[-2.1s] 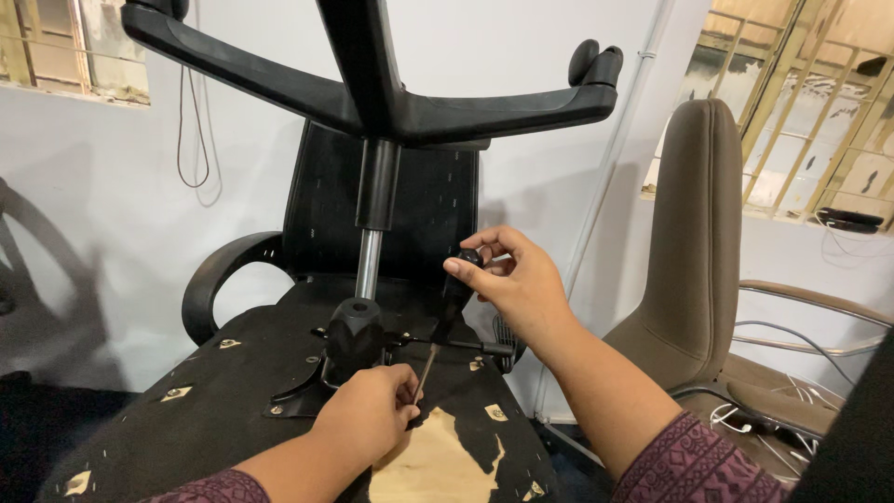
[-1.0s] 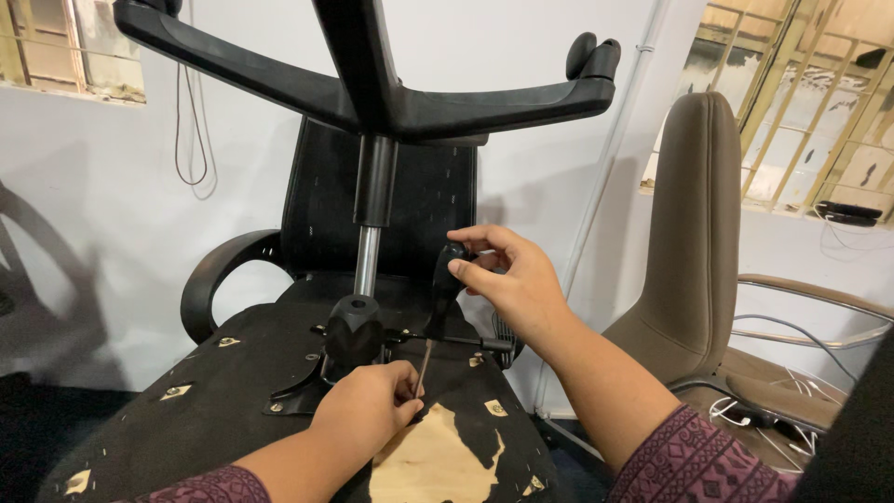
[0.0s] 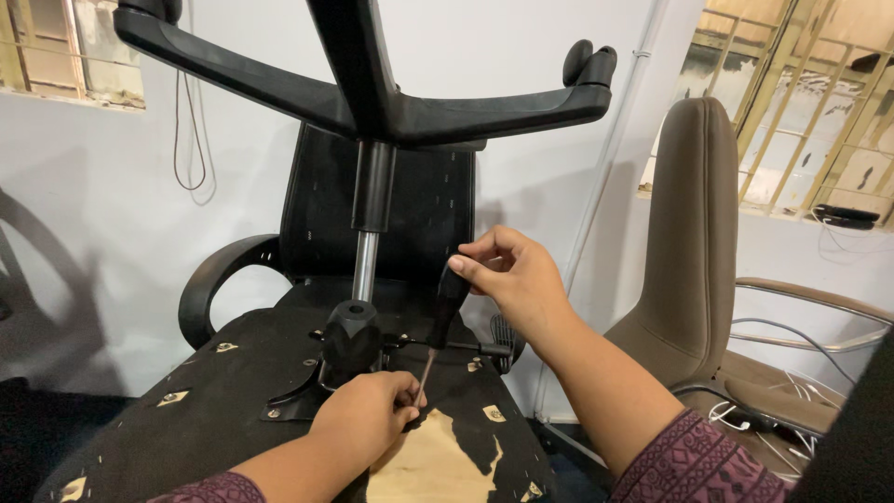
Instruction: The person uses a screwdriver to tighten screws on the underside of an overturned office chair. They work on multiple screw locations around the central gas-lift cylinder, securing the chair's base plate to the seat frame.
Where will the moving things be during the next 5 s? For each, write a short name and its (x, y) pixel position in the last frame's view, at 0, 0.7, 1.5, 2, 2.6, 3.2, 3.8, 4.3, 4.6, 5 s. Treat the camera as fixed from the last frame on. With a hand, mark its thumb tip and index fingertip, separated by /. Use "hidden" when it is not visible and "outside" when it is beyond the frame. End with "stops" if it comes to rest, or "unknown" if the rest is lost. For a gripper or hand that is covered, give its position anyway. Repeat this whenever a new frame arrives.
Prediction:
right hand: (458, 262)/(465, 262) (462, 253)/(463, 255) (462, 261)/(467, 259) (464, 255)/(459, 257) (457, 260)/(454, 255) (456, 267)/(464, 265) (450, 266)/(454, 261) (463, 264)/(468, 258) (439, 281)/(455, 261) (453, 259)/(449, 256)

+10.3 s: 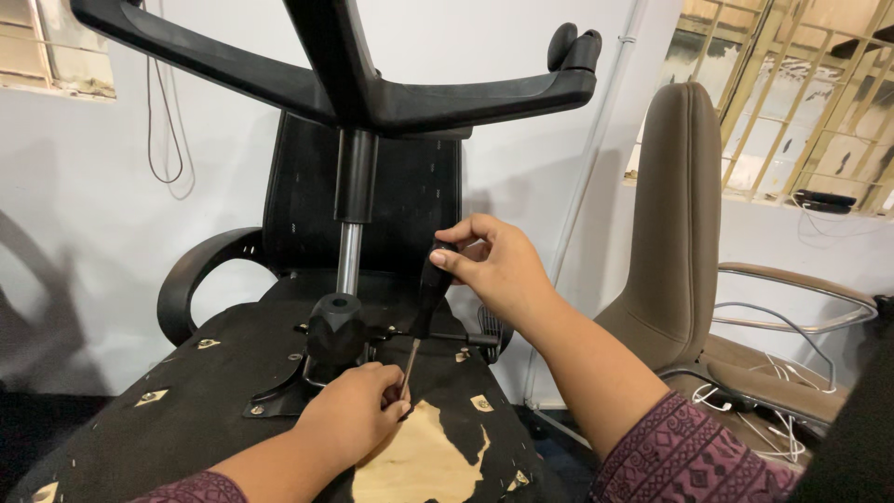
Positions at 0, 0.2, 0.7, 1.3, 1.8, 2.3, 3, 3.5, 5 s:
left hand: (406, 411)/(397, 406) (405, 404)/(398, 402) (406, 410)/(395, 407) (411, 407)/(394, 401) (384, 382)/(396, 391) (390, 388)/(392, 394) (400, 392)/(399, 395) (400, 390)/(399, 393) (372, 396)/(392, 401)
right hand: (436, 256)/(441, 243) (427, 255)/(442, 241) (433, 255)/(425, 234) (441, 256)/(432, 236) (441, 259)/(430, 237) (423, 259)/(410, 237) (444, 260)/(437, 232) (441, 259)/(439, 234) (408, 256)/(422, 247)

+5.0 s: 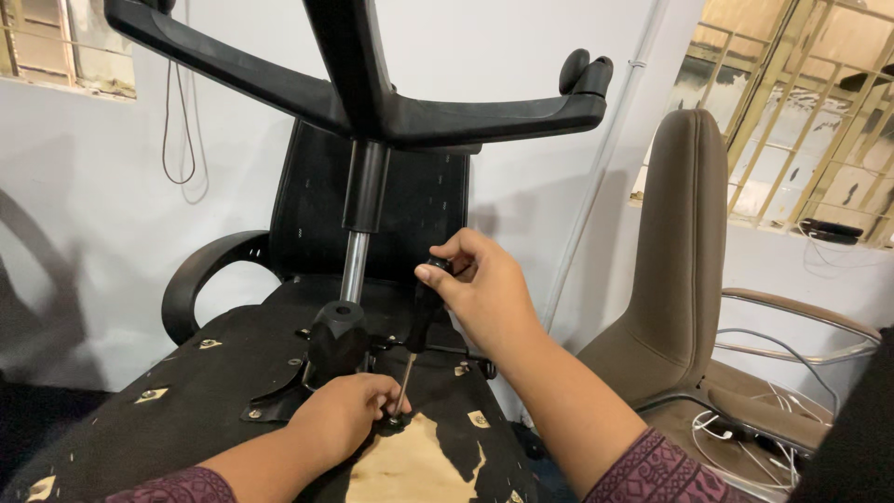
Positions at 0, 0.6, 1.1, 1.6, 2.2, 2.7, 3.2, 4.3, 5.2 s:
black-handled screwdriver: (420, 328) (430, 324) (439, 320) (495, 319) (517, 318) (511, 325) stops
left hand: (376, 405)/(394, 412) (380, 402)/(395, 412) (406, 415)/(407, 413) (477, 405)/(474, 402) (493, 397)/(488, 396) (491, 423)/(483, 411) (494, 422)/(493, 415) (486, 418)/(488, 405) (486, 419)/(490, 408)
right hand: (420, 269)/(434, 261) (439, 265)/(452, 264) (454, 274)/(462, 253) (496, 276)/(508, 250) (515, 269)/(536, 249) (510, 277)/(530, 258) (510, 274)/(524, 258) (519, 259)/(514, 255) (521, 261)/(521, 257)

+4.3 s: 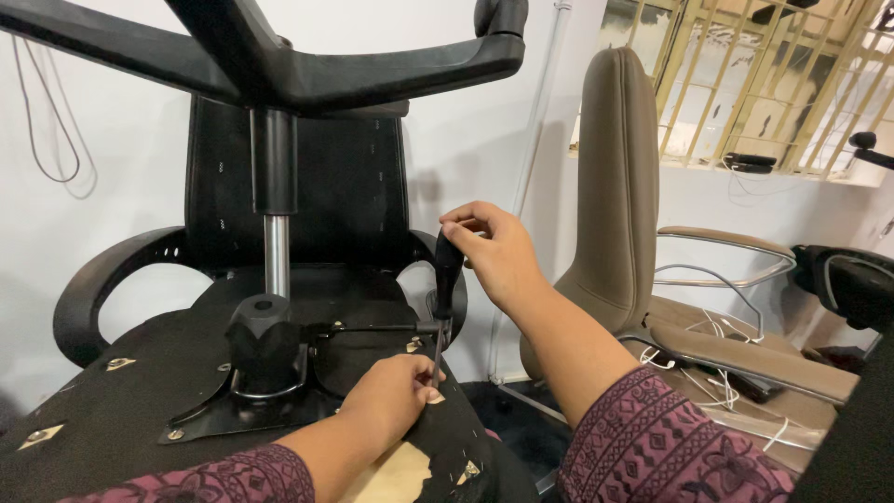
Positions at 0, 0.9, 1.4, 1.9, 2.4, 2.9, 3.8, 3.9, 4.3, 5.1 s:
left hand: (435, 395)/(436, 381) (434, 396)/(438, 384) (432, 396)/(439, 379) (437, 397)/(433, 383) (428, 384)/(424, 367) (429, 368)/(418, 353) (431, 393)/(423, 370) (440, 392)/(431, 361) (439, 394)/(434, 369) (428, 382)/(423, 373)
right hand: (446, 226)/(443, 222) (448, 227)/(450, 223) (441, 235)/(451, 230) (451, 245)/(449, 222) (467, 244)/(469, 221) (450, 255)/(459, 223) stops

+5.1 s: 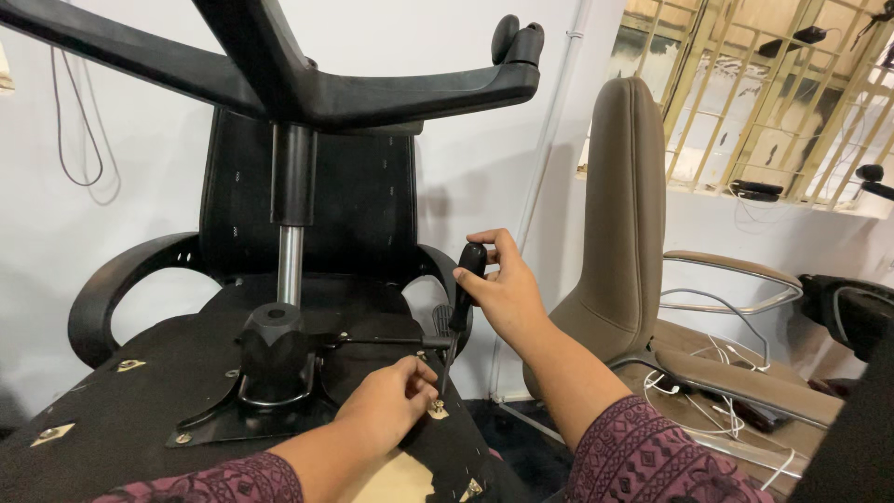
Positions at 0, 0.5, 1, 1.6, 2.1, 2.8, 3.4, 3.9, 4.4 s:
black-handled screwdriver: (460, 313) (454, 310) (375, 350) (367, 360) (366, 362) (365, 362) (363, 362) (339, 356) (343, 357)
left hand: (432, 394)/(428, 386) (433, 366)/(422, 358) (406, 355)/(412, 363) (398, 360)/(397, 370) (400, 360)/(399, 374) (397, 361)/(396, 371) (393, 361)/(393, 370) (375, 354)/(378, 365) (379, 356)/(379, 368)
right hand: (459, 272)/(472, 240) (452, 269)/(462, 235) (401, 344)/(406, 340) (436, 403)/(441, 403) (437, 407)/(431, 408) (430, 407)/(453, 403) (433, 411)/(429, 405) (429, 406)/(421, 392) (439, 413)/(420, 385)

